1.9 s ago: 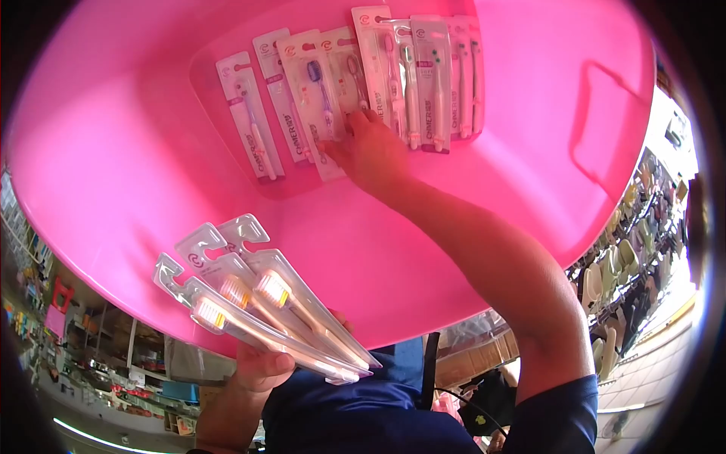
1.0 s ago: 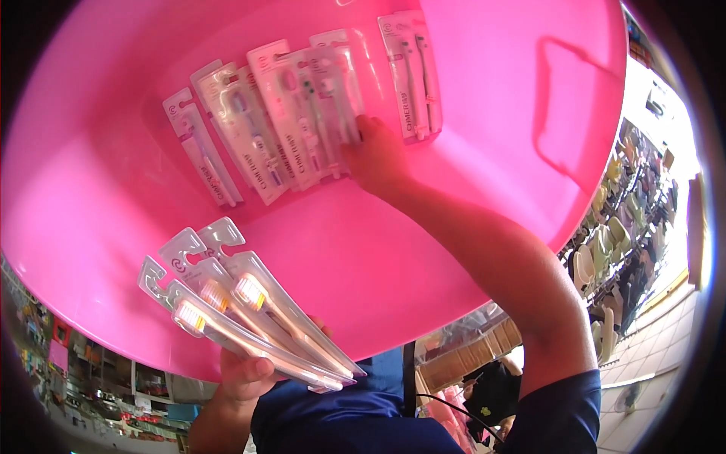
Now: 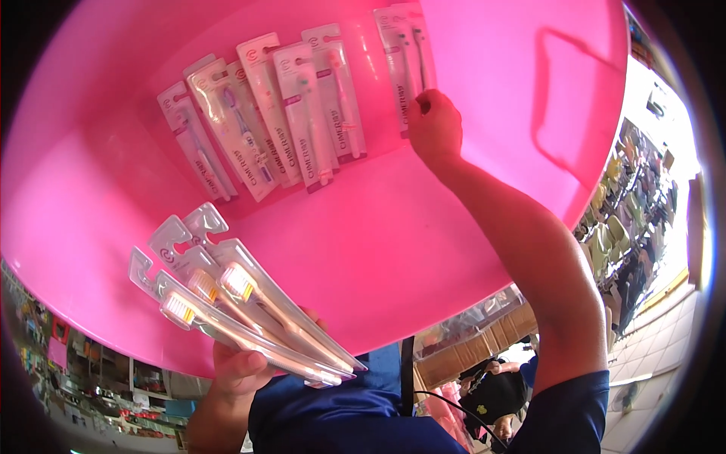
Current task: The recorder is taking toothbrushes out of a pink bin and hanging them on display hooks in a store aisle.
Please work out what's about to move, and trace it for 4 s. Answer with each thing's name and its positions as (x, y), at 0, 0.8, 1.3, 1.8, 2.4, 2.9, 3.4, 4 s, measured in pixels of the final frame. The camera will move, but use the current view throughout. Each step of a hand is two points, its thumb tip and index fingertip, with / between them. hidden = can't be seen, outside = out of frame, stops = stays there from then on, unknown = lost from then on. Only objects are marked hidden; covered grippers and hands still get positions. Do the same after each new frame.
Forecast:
bunch of yellow toothbrush packs: (243, 306) (205, 285) (226, 285) (234, 277) (201, 338) (191, 429) (174, 395) (160, 396)
green toothbrush pack: (399, 70) (404, 64) (398, 71) (383, 73) (305, 191) (227, 297) (202, 375) (189, 382)
green toothbrush pack: (421, 65) (427, 57) (419, 61) (407, 62) (362, 136) (292, 201) (196, 352) (176, 361)
pink toothbrush pack with orange bristles: (338, 93) (375, 84) (343, 93) (343, 93) (343, 93) (343, 93) (343, 93) (397, 76)
left hand: (250, 362)/(276, 297) (200, 330)/(220, 250) (209, 328)/(235, 261) (220, 323)/(248, 251) (166, 368)/(229, 265) outside/(170, 411) (158, 422)/(172, 385) (154, 430)/(159, 410)
right hand: (412, 105)/(420, 100) (380, 118)/(397, 102) (398, 107)/(430, 87) (381, 98)/(421, 79) (330, 289)/(359, 189) (329, 389)/(311, 240) (272, 391)/(237, 344) (396, 97)/(409, 92)

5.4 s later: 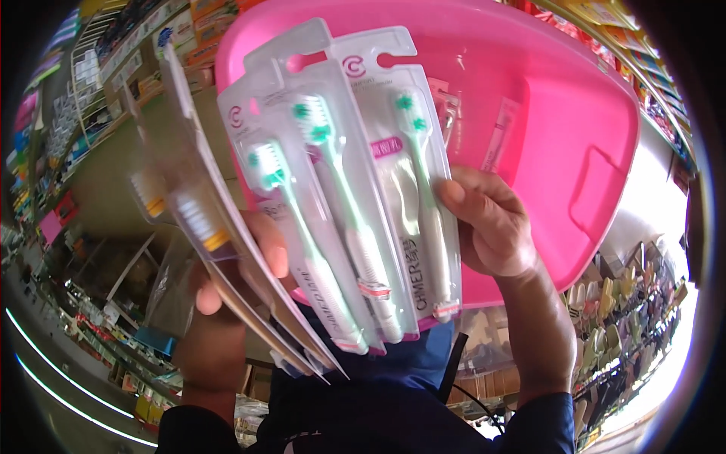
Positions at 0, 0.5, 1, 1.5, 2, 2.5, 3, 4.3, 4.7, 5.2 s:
bunch of yellow toothbrush packs: (233, 255) (269, 270) (292, 281) (308, 262) (323, 245) (290, 269) (265, 271) (346, 240) (377, 204) (303, 267)
green toothbrush pack: (297, 233) (309, 251) (330, 276) (347, 240) (365, 220) (324, 242) (323, 293) (391, 244) (435, 227) (338, 245)
green toothbrush pack: (349, 204) (329, 244) (351, 273) (365, 242) (388, 229) hidden hidden hidden hidden hidden
green toothbrush pack: (411, 187) (365, 251) (375, 272) (395, 252) (417, 240) (374, 251) hidden hidden hidden (371, 247)
green toothbrush pack: hidden (472, 139) (441, 140) (462, 138) (490, 169) (469, 189) (382, 268) (458, 200) (463, 204) (407, 203)
pink toothbrush pack with orange bristles: (500, 138) (500, 138) (500, 138) (500, 138) (500, 138) (500, 138) (499, 144) (490, 153) (502, 154) (448, 128)
left hand: (197, 305)/(270, 245) (239, 305)/(289, 267) (277, 331)/(335, 299) (296, 303)/(338, 270) (301, 271)/(344, 197) (264, 294)/(309, 260) (250, 301)/(294, 275) (321, 260)/(344, 228) (378, 202)/(390, 178) (274, 283)/(320, 245)
right hand: (456, 172)/(411, 179) (367, 270)/(367, 263) (433, 154)/(450, 154) (451, 151)/(473, 145) (500, 160)/(478, 156) (438, 215)/(424, 213) (492, 147)/(509, 150) (511, 171)/(498, 159) (523, 177)/(511, 165) (446, 136)/(440, 135)

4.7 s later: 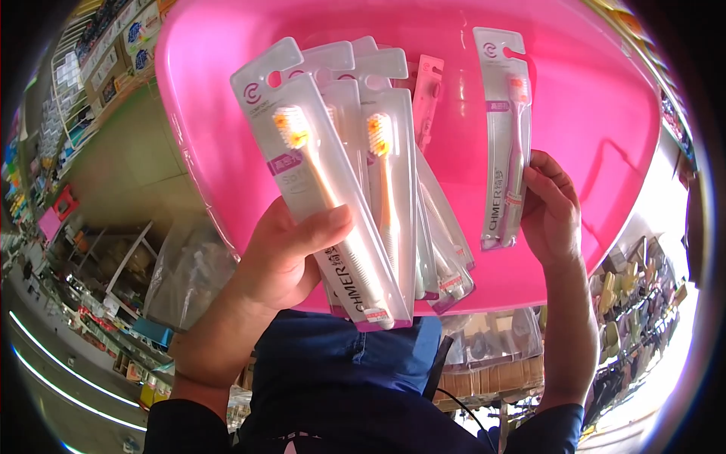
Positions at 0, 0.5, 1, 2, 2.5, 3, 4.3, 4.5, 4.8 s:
bunch of yellow toothbrush packs: (346, 204) (268, 273) (294, 235) (273, 273) (266, 279) (261, 307) (228, 329) (229, 340) (225, 328)
green toothbrush pack: (417, 233) (310, 246) (363, 239) (301, 237) (294, 243) (287, 280) (256, 305) (258, 313) (258, 303)
green toothbrush pack: hidden (343, 253) (341, 250) (337, 246) (336, 251) (332, 274) (310, 296) (314, 301) (309, 296)
green toothbrush pack: (442, 221) (357, 227) (381, 207) (347, 222) (344, 224) (346, 245) (319, 266) (323, 273) (319, 266)
pink toothbrush pack with orange bristles: (506, 142) (444, 110) (447, 131) (416, 116) (427, 104) (427, 104) (427, 104) (427, 104) (434, 98)
lilac toothbrush pack: (366, 93) (366, 93) (366, 93) (366, 93) (366, 93) (366, 93) (371, 100) (374, 97) (380, 105)
purple wide-head toothbrush pack: (381, 109) (381, 109) (381, 109) (381, 109) (381, 109) (383, 105) (480, 115) stops
brownish wide-head toothbrush pack: (401, 113) (401, 113) (436, 144) (471, 125) (486, 132) (494, 131) stops
pink wide-head toothbrush pack: (423, 116) (423, 116) (474, 113) (516, 123) stops
left hand: (343, 205)/(366, 171) (236, 293)/(289, 247) (287, 270)/(300, 205) (244, 301)/(269, 238) (241, 309)/(265, 245) (261, 358)/(295, 298) (260, 338)/(285, 294) (254, 337)/(279, 294) (255, 334)/(280, 292)
right hand: (529, 170)/(516, 155) (442, 118)/(436, 117) (448, 143)/(447, 140) (406, 126)/(409, 126) (480, 168)/(482, 155) (371, 153)/(393, 148) (369, 143)/(389, 134) (371, 132)/(389, 133) (394, 137)/(407, 132)

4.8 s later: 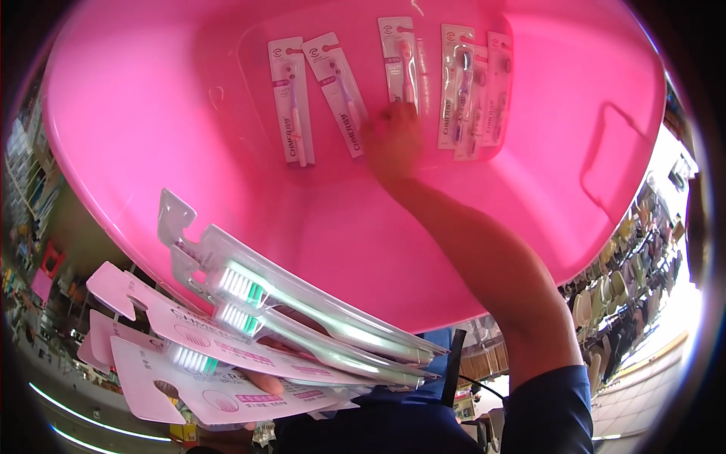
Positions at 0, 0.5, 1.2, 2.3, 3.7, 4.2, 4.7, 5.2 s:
bunch of yellow toothbrush packs: (221, 397) (215, 397) (211, 390) outside hidden outside hidden hidden
green toothbrush pack: (247, 363) (243, 372) (243, 370) outside hidden hidden hidden hidden
green toothbrush pack: (301, 343) (292, 351) (290, 352) outside hidden hidden hidden hidden
green toothbrush pack: (304, 306) (295, 310) (294, 313) outside outside hidden hidden hidden
pink toothbrush pack with orange bristles: (400, 77) (367, 75) (379, 79) (582, 326) hidden hidden hidden hidden
lilac toothbrush pack: (292, 102) (292, 102) (292, 102) outside hidden hidden hidden hidden
lilac toothbrush pack: (339, 95) (344, 97) (361, 88) (506, 335) hidden hidden hidden hidden
left hand: (254, 395)/(267, 346) (244, 402)/(257, 353) (235, 396)/(251, 351) outside outside unknown
right hand: (362, 128)/(376, 120) (373, 107)/(395, 99) (350, 116)/(364, 112) (519, 389)/(490, 345) unknown

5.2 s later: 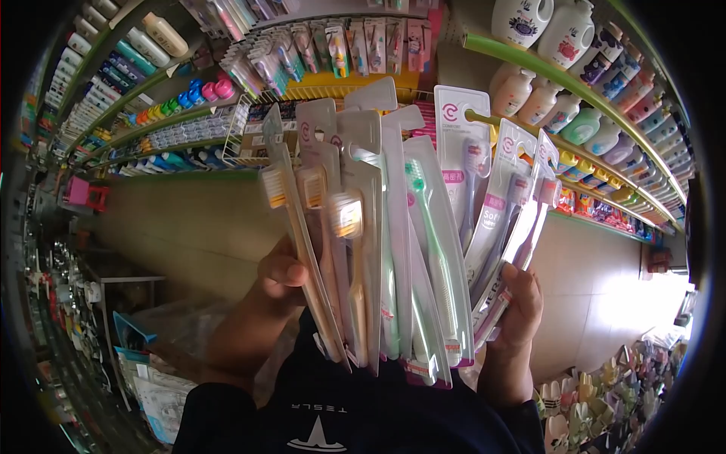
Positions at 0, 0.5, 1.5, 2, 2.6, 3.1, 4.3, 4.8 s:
bunch of yellow toothbrush packs: (329, 244) (284, 243) (320, 260) (304, 261) (228, 228) (187, 196) (283, 81) (248, 78)
green toothbrush pack: (388, 255) (333, 266) (363, 269) (346, 266) (253, 239) (210, 204) (309, 92) (267, 87)
green toothbrush pack: (415, 278) (404, 279) (387, 281) (365, 284) (265, 251) (218, 210) (320, 96) (275, 93)
green toothbrush pack: (434, 244) (386, 259) (415, 241) (389, 255) (239, 217) (198, 184) (319, 35) (259, 18)
pink toothbrush pack with orange bristles: (524, 238) (491, 231) hidden hidden (343, 209) (433, 221) hidden hidden
lilac toothbrush pack: (465, 187) (394, 197) hidden hidden (317, 175) (428, 201) hidden hidden
lilac toothbrush pack: (497, 221) (444, 225) hidden hidden (326, 199) (423, 218) hidden hidden
left hand: (274, 277)/(330, 221) (286, 264)/(338, 248) (284, 270)/(331, 231) (277, 269)/(320, 240) (207, 228)/(238, 211) (176, 198)/(200, 184) (265, 80)/(297, 78) (230, 78)/(266, 70)
right hand: (515, 270)/(493, 240) (461, 271)/(446, 261) (397, 270)/(391, 247) (365, 308)/(374, 248) (309, 230)/(319, 222) (415, 230)/(428, 228) (421, 203)/(430, 203) (287, 79)/(288, 91)

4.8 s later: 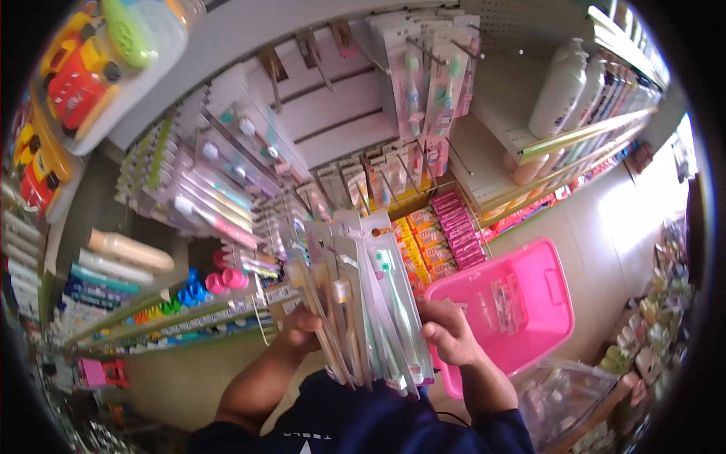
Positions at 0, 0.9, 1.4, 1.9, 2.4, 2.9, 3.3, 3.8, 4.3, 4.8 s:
bunch of yellow toothbrush packs: (335, 318) (260, 326) (252, 334) (258, 323) (258, 325) (257, 309) (249, 329) (248, 325) (252, 331) (251, 317)
green toothbrush pack: (372, 323) (291, 322) (284, 321) (290, 314) (295, 298) (301, 278) (290, 313) (285, 312) (294, 313) (289, 276)
green toothbrush pack: (391, 329) (307, 317) (301, 310) (300, 305) (285, 300) (298, 246) (314, 170) (307, 151) (294, 113) (287, 117)
green toothbrush pack: (399, 297) (322, 195) (290, 165) (302, 132) (281, 112) (281, 112) (281, 112) (281, 112) hidden hidden
left hand: (312, 328)/(345, 293) (256, 343)/(270, 291) (250, 353)/(255, 296) (257, 346)/(263, 294) (259, 347)/(260, 292) (250, 326)/(262, 277) (248, 344)/(253, 301) (244, 341)/(249, 299) (246, 348)/(254, 302) (246, 338)/(252, 285)
right hand: (420, 324)/(406, 321) (378, 262)/(369, 259) (359, 229)/(354, 232) (341, 161)/(337, 164) (348, 186)/(349, 184) (354, 291)/(348, 300) (363, 223)/(357, 226) (353, 192)/(349, 197) (336, 141)/(336, 143) (321, 301)/(325, 304)

